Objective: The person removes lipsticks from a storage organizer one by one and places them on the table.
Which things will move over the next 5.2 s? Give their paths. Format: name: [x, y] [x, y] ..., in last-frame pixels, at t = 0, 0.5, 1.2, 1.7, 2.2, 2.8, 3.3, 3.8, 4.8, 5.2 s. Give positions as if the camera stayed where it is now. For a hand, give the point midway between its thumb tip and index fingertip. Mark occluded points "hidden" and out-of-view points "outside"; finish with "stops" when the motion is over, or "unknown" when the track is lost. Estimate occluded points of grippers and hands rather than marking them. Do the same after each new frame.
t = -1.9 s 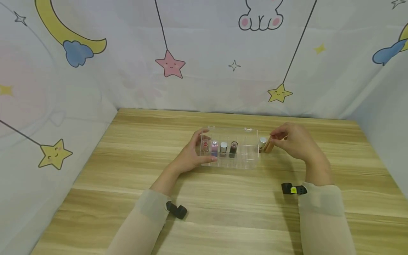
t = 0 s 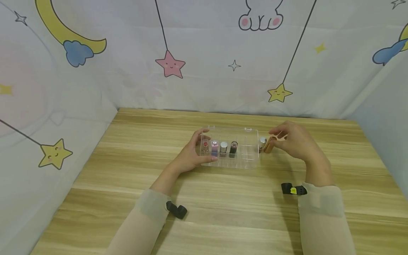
right hand: [265, 137] [263, 136] [257, 136] [252, 139] [247, 141] [241, 143] [237, 143] [233, 144] [228, 145] [229, 145]

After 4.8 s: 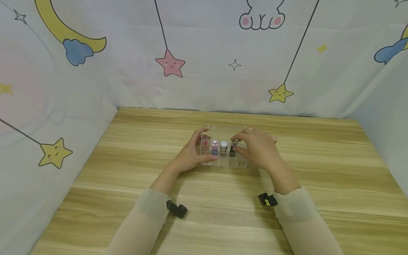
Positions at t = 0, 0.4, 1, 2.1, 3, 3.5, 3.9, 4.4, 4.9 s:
black lipstick: [233, 149] [233, 149] [234, 148] [236, 143] [243, 137] [249, 134] [253, 133] [259, 131] [264, 130]
right hand: [228, 145] [229, 144] [229, 143] [234, 138] [242, 132] [248, 129] [252, 126] [259, 124] [264, 123]

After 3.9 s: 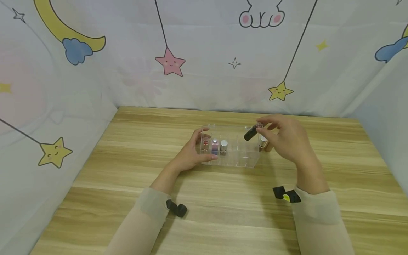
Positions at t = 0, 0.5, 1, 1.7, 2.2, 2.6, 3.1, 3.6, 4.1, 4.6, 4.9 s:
black lipstick: [252, 132] [259, 130] [264, 129] [273, 127] [276, 127] [280, 127] [284, 128] [286, 129] [287, 133] [286, 136] [285, 138]
right hand: [252, 125] [259, 123] [264, 121] [272, 120] [275, 120] [279, 120] [283, 120] [284, 122] [284, 125] [282, 129] [281, 131]

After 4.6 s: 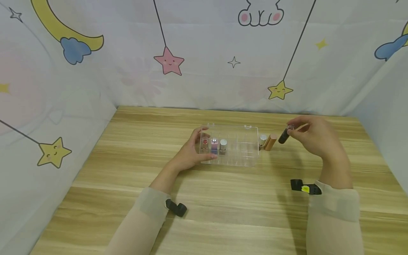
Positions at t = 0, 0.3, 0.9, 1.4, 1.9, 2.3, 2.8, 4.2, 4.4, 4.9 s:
black lipstick: [286, 135] [284, 138] [281, 140] [280, 141] stops
right hand: [281, 128] [281, 130] [278, 134] [277, 135] [277, 137] [276, 138] [276, 138] [267, 132] [266, 132] [260, 135]

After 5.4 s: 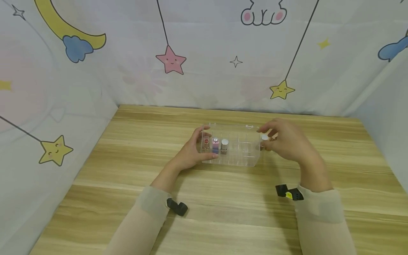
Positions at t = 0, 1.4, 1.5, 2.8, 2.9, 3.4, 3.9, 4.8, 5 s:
right hand: [255, 138] [238, 142] [237, 142] [222, 143] [221, 144] [219, 143] [220, 143] stops

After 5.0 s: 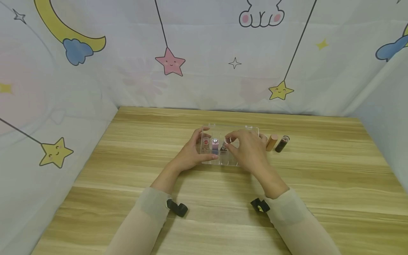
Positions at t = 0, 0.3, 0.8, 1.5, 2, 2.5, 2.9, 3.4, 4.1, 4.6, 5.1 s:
silver and clear lipstick with reddish-brown base: [225, 145] [226, 144] [227, 143] [231, 138] [237, 135] [242, 133] [247, 132] [254, 131] [263, 129] [266, 131] [268, 134]
right hand: [221, 142] [222, 140] [224, 138] [230, 134] [236, 129] [242, 127] [246, 127] [253, 125] [262, 124] [265, 124] [267, 128]

